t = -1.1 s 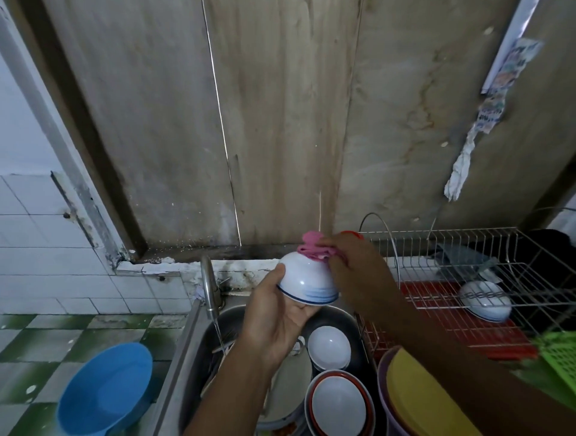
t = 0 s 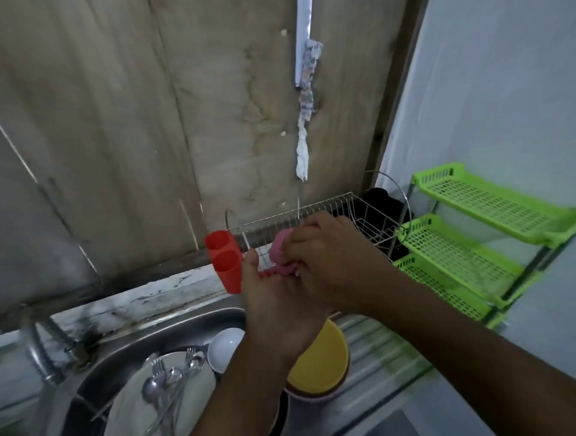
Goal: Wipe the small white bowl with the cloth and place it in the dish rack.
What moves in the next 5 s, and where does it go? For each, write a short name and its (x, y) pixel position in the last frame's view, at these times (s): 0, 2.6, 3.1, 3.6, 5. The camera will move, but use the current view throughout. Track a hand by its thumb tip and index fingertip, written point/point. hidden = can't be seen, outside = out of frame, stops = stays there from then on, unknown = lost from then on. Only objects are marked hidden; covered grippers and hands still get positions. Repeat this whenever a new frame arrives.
pink cloth: (282, 251) (274, 325) (230, 347) (231, 332) (205, 339)
small white bowl with blue stripes: (226, 349) (226, 349) (226, 349) (216, 352) (145, 350)
right hand: (297, 268)/(284, 272) (280, 323)/(263, 322) (231, 349)/(232, 329) (229, 333)/(228, 315) (203, 342)/(197, 327)

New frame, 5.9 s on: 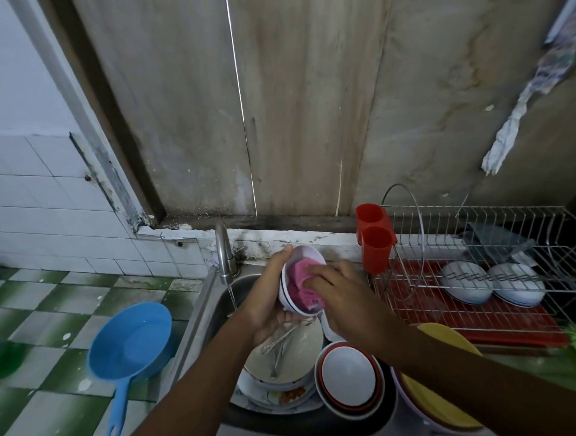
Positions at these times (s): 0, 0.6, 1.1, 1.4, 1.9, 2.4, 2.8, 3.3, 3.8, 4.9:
pink cloth: (304, 283) (307, 284) (323, 293) (326, 289) (345, 283) (352, 285) (343, 285) (358, 287) (343, 287) (361, 271)
small white bowl with blue stripes: (302, 280) (306, 276) (302, 278) (302, 276) (312, 278) (317, 281) (314, 282) (322, 281) (320, 275) (299, 253)
left hand: (290, 247)/(317, 270) (294, 246)/(317, 263) (304, 247)/(312, 255) (304, 241)/(313, 250) (323, 260)/(313, 252) (315, 266)/(305, 245) (317, 240)/(315, 253) (330, 276)/(317, 247) (329, 235)/(333, 259) (282, 240)/(295, 240)
right hand: (323, 308)/(301, 282) (326, 307)/(309, 281) (311, 291)/(303, 285) (314, 280)/(305, 274) (334, 277)/(317, 265) (327, 276)/(329, 262) (328, 288)/(308, 270) (334, 271)/(327, 259) (333, 284)/(322, 269) (357, 269)/(356, 254)

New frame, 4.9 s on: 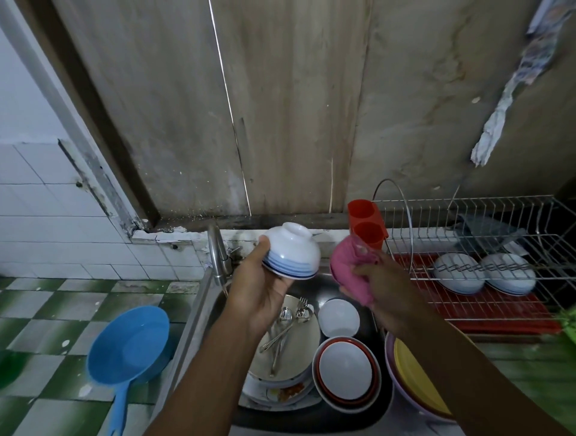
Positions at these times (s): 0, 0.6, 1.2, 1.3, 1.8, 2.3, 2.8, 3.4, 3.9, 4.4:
pink cloth: (352, 267) (311, 242) (322, 229) (305, 230) (285, 226) (325, 202) (301, 221) (347, 198) (314, 226) (525, 197)
small white bowl with blue stripes: (291, 251) (288, 246) (317, 261) (322, 269) (310, 270) (303, 238) (323, 257) (315, 230) (357, 264) (458, 223)
left hand: (272, 239)/(285, 238) (277, 236)/(301, 239) (310, 244)/(315, 244) (319, 251)/(321, 252) (287, 238)/(318, 239) (279, 225)/(301, 221) (300, 238)/(323, 235) (287, 218)/(312, 211) (303, 224)/(352, 228) (431, 211)/(477, 205)
right hand: (348, 265)/(346, 250) (318, 266)/(310, 229) (318, 230)/(308, 238) (312, 231)/(308, 237) (296, 231)/(283, 219) (331, 203)/(321, 193) (310, 217)/(306, 226) (352, 211)/(346, 194) (326, 206)/(325, 212) (517, 238)/(525, 195)

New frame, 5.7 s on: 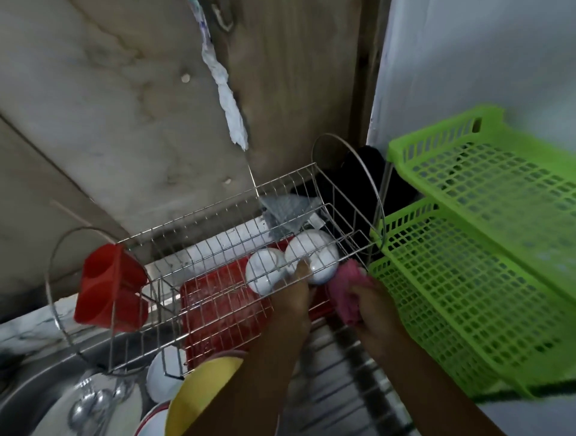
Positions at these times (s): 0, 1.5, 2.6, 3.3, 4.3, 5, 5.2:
pink cloth: (347, 288) outside (112, 409) outside outside outside outside
small white bowl with blue stripes: (311, 255) (296, 260) stops
small white bowl with blue stripes: (166, 374) (166, 374) (140, 363) outside outside outside outside
left hand: (309, 261)/(310, 263) outside/(60, 434) (119, 363)/(120, 363) outside outside outside outside
right hand: (345, 291)/(345, 273) outside/(88, 411) (109, 407)/(113, 377) outside/(58, 414) outside/(25, 424) outside outside

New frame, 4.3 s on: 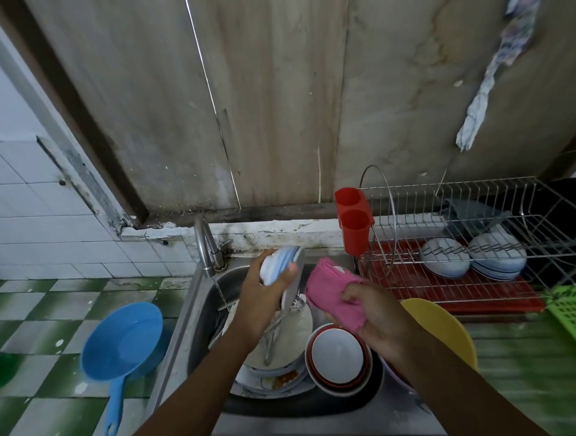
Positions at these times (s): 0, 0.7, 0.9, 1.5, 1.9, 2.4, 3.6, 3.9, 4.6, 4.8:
pink cloth: (335, 292) (294, 277) (304, 273) (312, 274) (322, 271) (353, 246) (353, 255) (342, 262) (364, 263) (363, 262)
small white bowl with blue stripes: (282, 272) (294, 264) (306, 259) (304, 247) (294, 246) (311, 248) (316, 247) stops
left hand: (299, 262)/(285, 249) (268, 239)/(305, 257) (284, 231)/(313, 253) (297, 214)/(314, 227) (295, 219)/(298, 234) (331, 264)/(300, 229) (317, 247)/(301, 212) (310, 207)/(321, 226) (325, 247)/(304, 213) (289, 252)/(314, 268)
right hand: (337, 298)/(329, 275) (314, 301)/(289, 277) (316, 285)/(294, 263) (308, 280)/(291, 263) (315, 263)/(303, 261) (337, 229)/(324, 229) (323, 238)/(321, 231) (325, 261)/(316, 246) (342, 228)/(320, 233) (345, 228)/(321, 227)

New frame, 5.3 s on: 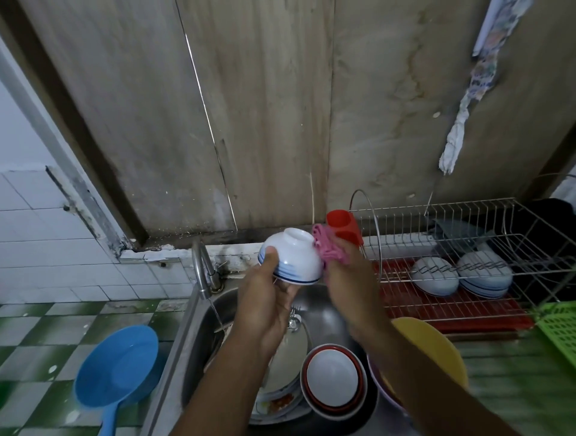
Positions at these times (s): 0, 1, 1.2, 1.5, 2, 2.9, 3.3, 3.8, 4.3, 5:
pink cloth: (328, 245) (323, 234) (292, 229) (299, 227) (274, 221) (298, 211) (287, 214) (302, 212) (259, 243) (511, 259)
small white bowl with blue stripes: (292, 256) (296, 251) (309, 267) (311, 270) (290, 258) (276, 237) (267, 233) (282, 241) (346, 250) (455, 265)
left hand: (274, 250)/(286, 250) (291, 241)/(295, 240) (307, 255)/(307, 256) (310, 261)/(305, 261) (262, 232)/(298, 233) (264, 226)/(278, 224) (257, 223)/(275, 220) (263, 234)/(279, 230) (241, 239)/(289, 230) (422, 253)/(443, 252)
right hand: (324, 248)/(315, 234) (317, 233)/(314, 232) (304, 224)/(300, 230) (309, 228)/(294, 227) (291, 227)/(275, 216) (291, 213)/(291, 195) (290, 231)/(286, 204) (297, 214)/(287, 218) (256, 235)/(266, 241) (513, 262)/(504, 235)

